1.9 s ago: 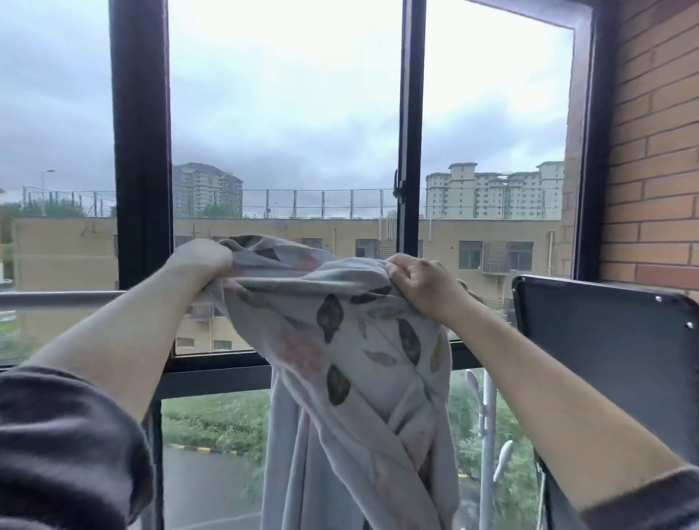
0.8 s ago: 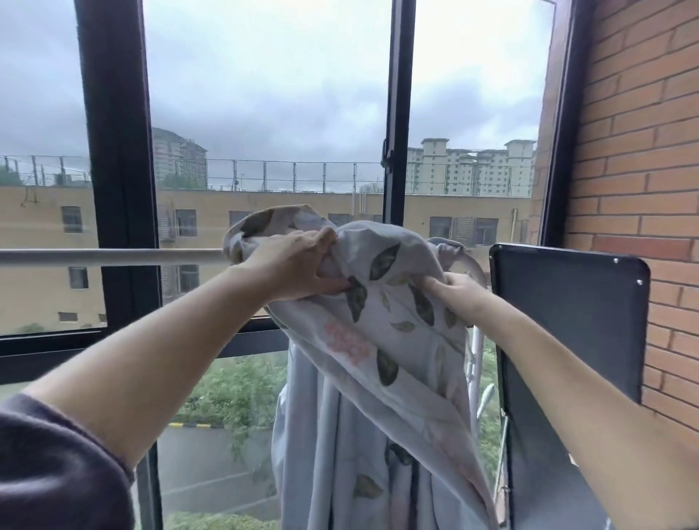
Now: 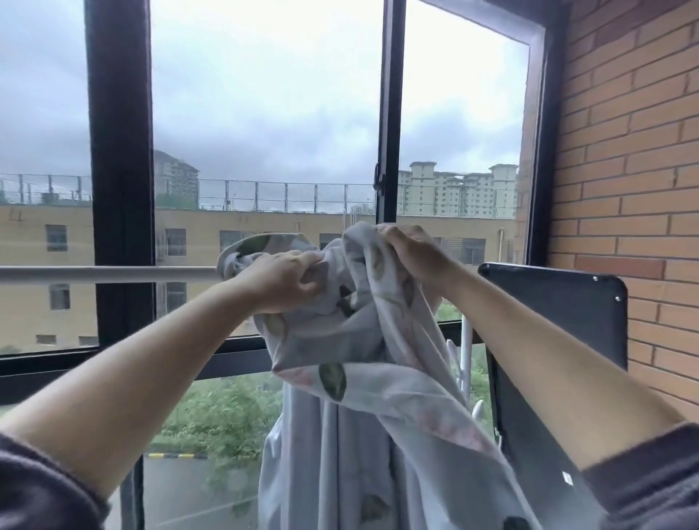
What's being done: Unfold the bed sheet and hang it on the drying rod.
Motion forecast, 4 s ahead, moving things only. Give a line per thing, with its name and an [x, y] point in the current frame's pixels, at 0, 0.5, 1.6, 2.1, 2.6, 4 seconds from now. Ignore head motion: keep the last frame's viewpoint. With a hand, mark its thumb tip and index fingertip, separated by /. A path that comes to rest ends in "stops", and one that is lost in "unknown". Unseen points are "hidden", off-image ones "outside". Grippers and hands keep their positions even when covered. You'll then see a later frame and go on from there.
gray floral bed sheet: [366, 377] [362, 357] [342, 378] [334, 367] [271, 383] [257, 413]
left hand: [328, 279]/[326, 253] [379, 229]/[363, 234] [288, 252]/[290, 247] [331, 265]/[319, 259] [249, 257]/[242, 247] [263, 247]/[252, 248]
right hand: [380, 231]/[370, 255] [430, 255]/[420, 255] [435, 261]/[432, 276] [386, 255]/[381, 265] [388, 264]/[374, 274] [354, 385]/[335, 375]

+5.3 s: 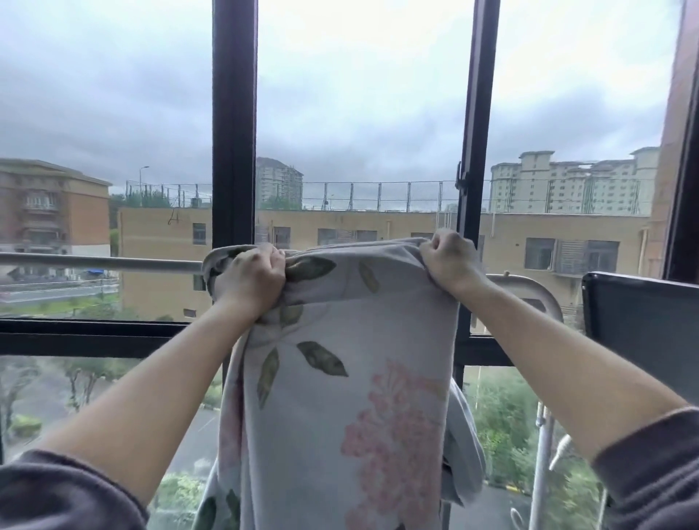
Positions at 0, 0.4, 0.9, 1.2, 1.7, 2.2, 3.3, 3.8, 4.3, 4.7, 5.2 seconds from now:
gray floral bed sheet: [341, 382] [331, 387] [331, 377] [356, 382] [386, 377] [373, 376] [309, 400] [324, 400] [313, 396] [308, 395] [316, 380]
left hand: [275, 248]/[276, 261] [235, 262]/[206, 262] [228, 252]/[231, 251] [231, 257]/[236, 252] [298, 263]/[303, 272] [262, 254]/[264, 266] [209, 264]/[215, 262] [318, 261]/[315, 273] [318, 254]/[313, 267] [335, 264]/[321, 276] [337, 263]/[335, 272]
right hand: [426, 241]/[429, 255] [344, 254]/[357, 231] [302, 250]/[291, 251] [373, 249]/[357, 240] [411, 243]/[391, 236] [447, 251]/[441, 251] [456, 260]/[460, 277] [469, 259]/[467, 275] [450, 264]/[446, 278] [461, 261]/[476, 279] [415, 213]/[409, 208]

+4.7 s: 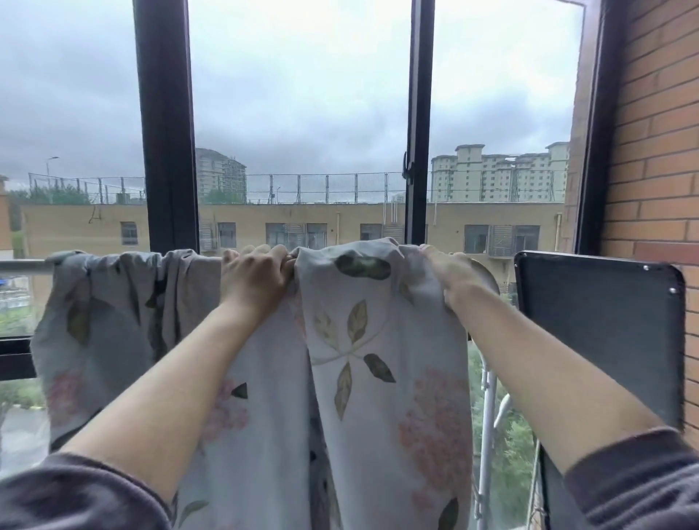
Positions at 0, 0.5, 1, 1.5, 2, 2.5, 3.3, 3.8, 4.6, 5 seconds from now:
gray floral bed sheet: [273, 388] [281, 372] [254, 376] [262, 365] [261, 368] [260, 372] [242, 362] [273, 359] [254, 373] [269, 369]
left hand: [293, 254]/[278, 267] [295, 253]/[293, 262] [275, 248]/[280, 237] [309, 229]/[290, 256] [302, 240]/[288, 262] [300, 246]/[284, 257] [250, 229]/[251, 241] [270, 235]/[266, 250] [267, 236]/[263, 245] [293, 249]/[283, 253]
right hand: [414, 245]/[428, 261] [370, 199]/[364, 195] [295, 224]/[321, 240] [308, 270]/[311, 246] [302, 271]/[313, 236] [300, 267]/[312, 240] [366, 216]/[369, 229] [472, 219]/[479, 226] [382, 230]/[384, 238] [423, 237]/[422, 242]

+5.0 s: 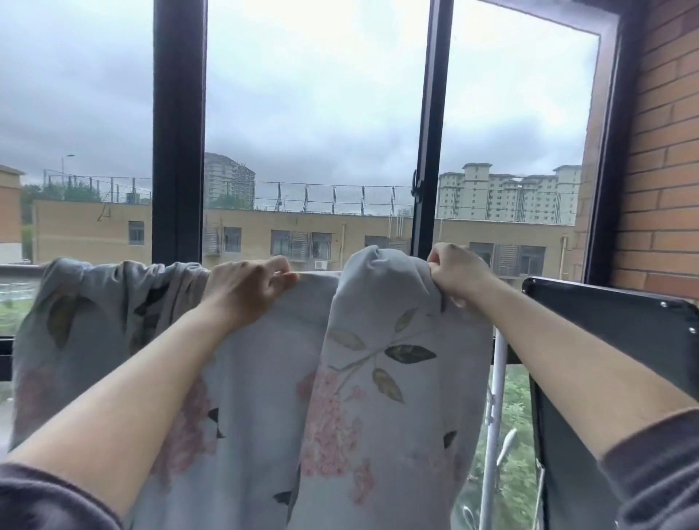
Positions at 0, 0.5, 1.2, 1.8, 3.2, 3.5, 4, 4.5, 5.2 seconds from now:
gray floral bed sheet: [262, 393] [290, 394] [258, 387] [261, 389] [262, 407] [261, 407] [263, 405] [258, 411] [318, 389]
left hand: [295, 268]/[285, 270] [357, 272]/[347, 280] [231, 249]/[233, 254] [304, 261]/[298, 271] [274, 282]/[268, 274] [212, 266]/[217, 276] [272, 274]/[273, 272] [265, 266]/[267, 263] [350, 274]/[332, 291]
right hand: [432, 261]/[429, 266] [403, 250]/[405, 261] [457, 248]/[448, 259] [386, 266]/[395, 273] [410, 266]/[412, 279] [413, 267]/[418, 282] [413, 268]/[416, 282] [407, 265]/[410, 279] [502, 242]/[492, 247]

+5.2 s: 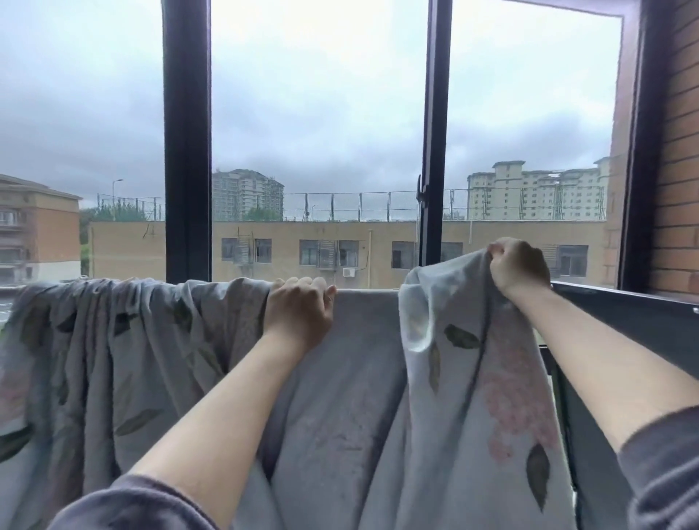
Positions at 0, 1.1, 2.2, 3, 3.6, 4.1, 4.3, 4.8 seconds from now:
gray floral bed sheet: [300, 404] [272, 461] [216, 463] [204, 449] [184, 479] [177, 452] [190, 423] [189, 408]
left hand: [329, 287]/[316, 304] outside/[219, 520] outside outside outside [4, 307]/outside [20, 283]/[25, 278] outside
right hand: [497, 247]/[488, 253] outside/[307, 504] [126, 527]/outside outside [97, 475]/[108, 512] [68, 319]/[77, 308] [62, 297]/[85, 283] [64, 290]/[86, 290]

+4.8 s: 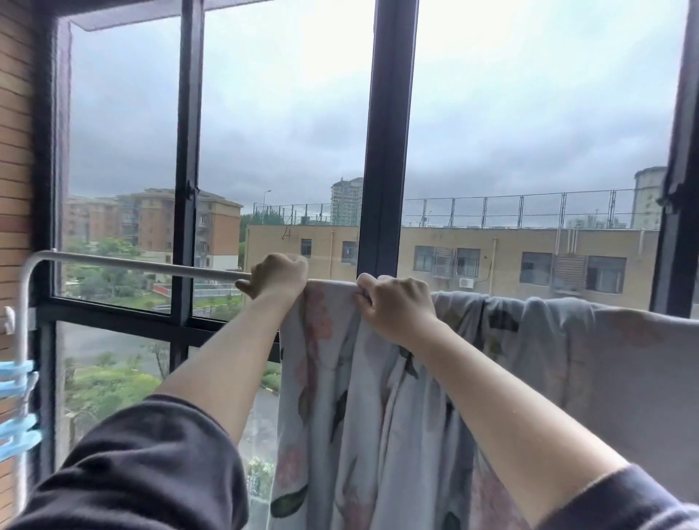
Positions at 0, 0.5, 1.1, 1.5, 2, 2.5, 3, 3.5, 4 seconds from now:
gray floral bed sheet: [453, 415] [423, 406] [355, 394] [331, 397] [358, 400] [346, 397] [335, 396] [331, 394] [332, 401]
left hand: [292, 262]/[293, 281] [263, 263]/[259, 271] [204, 256]/[204, 266] [218, 259]/[225, 271] [229, 260]/[237, 263] [212, 253]/[212, 263] [289, 274]/[290, 278] [287, 267]/[290, 267] [259, 242]/[265, 248]
right hand: [356, 287]/[364, 287] [335, 285]/[357, 293] [293, 280]/[319, 289] [266, 272]/[278, 279] [308, 280]/[333, 291] [323, 282]/[352, 288] [324, 284]/[351, 289] [336, 285]/[366, 292] [370, 280]/[399, 294]

